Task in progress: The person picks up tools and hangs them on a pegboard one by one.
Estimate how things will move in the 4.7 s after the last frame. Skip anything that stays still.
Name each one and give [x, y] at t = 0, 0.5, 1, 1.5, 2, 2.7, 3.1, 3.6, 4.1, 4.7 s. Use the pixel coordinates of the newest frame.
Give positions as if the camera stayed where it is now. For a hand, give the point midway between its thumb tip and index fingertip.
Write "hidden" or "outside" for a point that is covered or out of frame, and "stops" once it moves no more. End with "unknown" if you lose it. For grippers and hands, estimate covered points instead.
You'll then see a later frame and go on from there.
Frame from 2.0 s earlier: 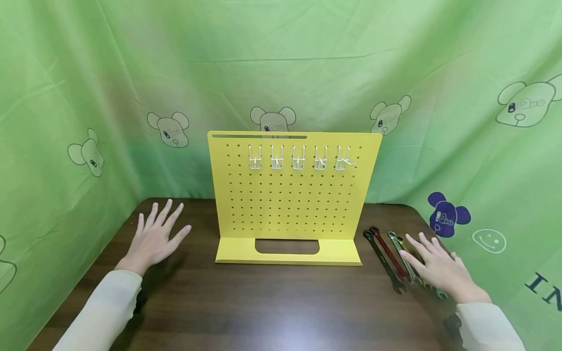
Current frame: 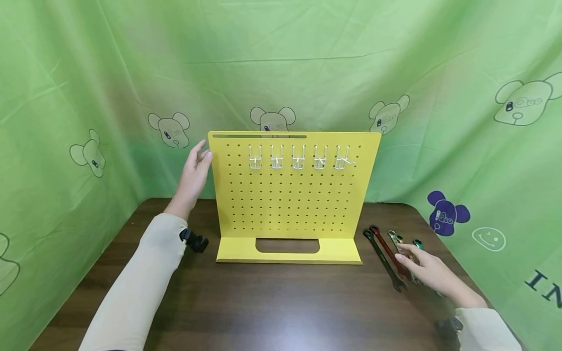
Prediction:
black wrench: [384, 259] [384, 259] [384, 259] [384, 259] [384, 259] [383, 258] [388, 258] [385, 255] [385, 247] [375, 241]
left hand: [223, 144] [230, 131] stops
right hand: [412, 249] [408, 252] [403, 259] [399, 258] [398, 259] [400, 261] [398, 259] [398, 256] [396, 248] [384, 239]

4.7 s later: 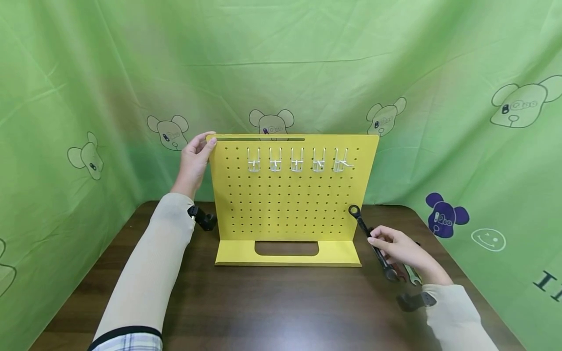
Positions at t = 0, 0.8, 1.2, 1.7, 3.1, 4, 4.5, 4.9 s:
black wrench: [374, 243] [322, 226] [295, 215] [275, 201] [255, 194] stops
right hand: [382, 241] [334, 226] [307, 216] [288, 202] [269, 195] [279, 204] [300, 215] [328, 226]

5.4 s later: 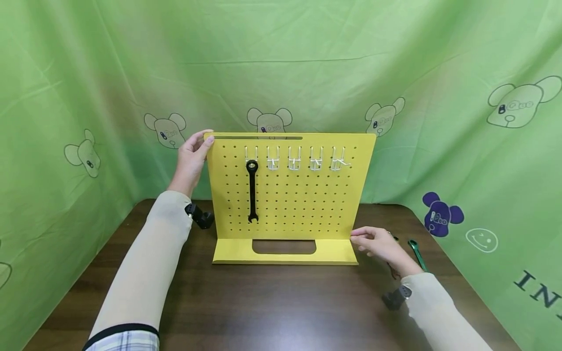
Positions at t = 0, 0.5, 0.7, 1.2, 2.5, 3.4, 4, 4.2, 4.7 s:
red wrench: [384, 252] [384, 252] [384, 252] [384, 252] [386, 251] [388, 251] [392, 247] [391, 244] [376, 235]
right hand: [365, 236] [391, 242] [394, 245] [395, 245] [395, 250] [397, 248] [401, 241] [399, 238] [385, 230]

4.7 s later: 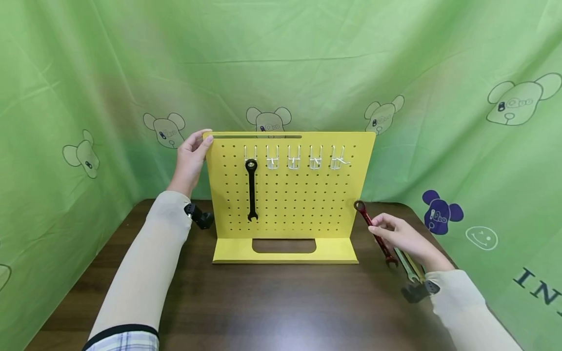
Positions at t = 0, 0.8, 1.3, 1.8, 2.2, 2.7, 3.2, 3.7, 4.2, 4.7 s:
red wrench: [376, 234] [327, 221] [301, 210] [288, 198] [284, 195] [276, 193] [273, 191] stops
right hand: [385, 229] [338, 217] [312, 205] [299, 193] [295, 191] [289, 189] [286, 187] [294, 199] [313, 209] [354, 224]

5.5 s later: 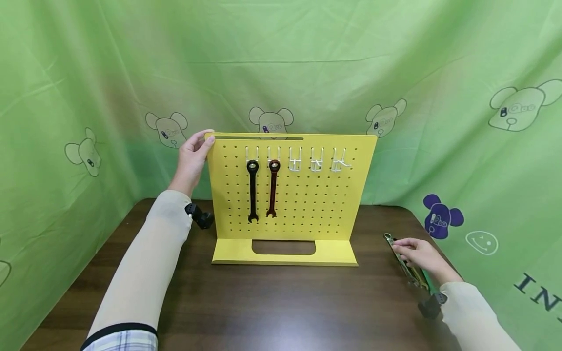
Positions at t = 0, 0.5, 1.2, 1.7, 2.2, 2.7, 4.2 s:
silver wrench: [400, 258] [400, 258] [398, 256] [401, 256] [402, 257] [403, 253] [331, 210]
right hand: [409, 246] [411, 250] [408, 253] [410, 251] [411, 251] [411, 245] [343, 203]

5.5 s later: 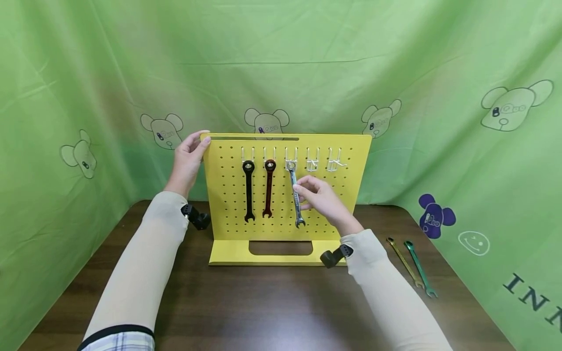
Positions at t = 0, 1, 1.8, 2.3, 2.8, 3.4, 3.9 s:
right hand: [308, 187] [309, 185] [329, 204] [362, 219] [404, 236] [419, 248] [415, 251]

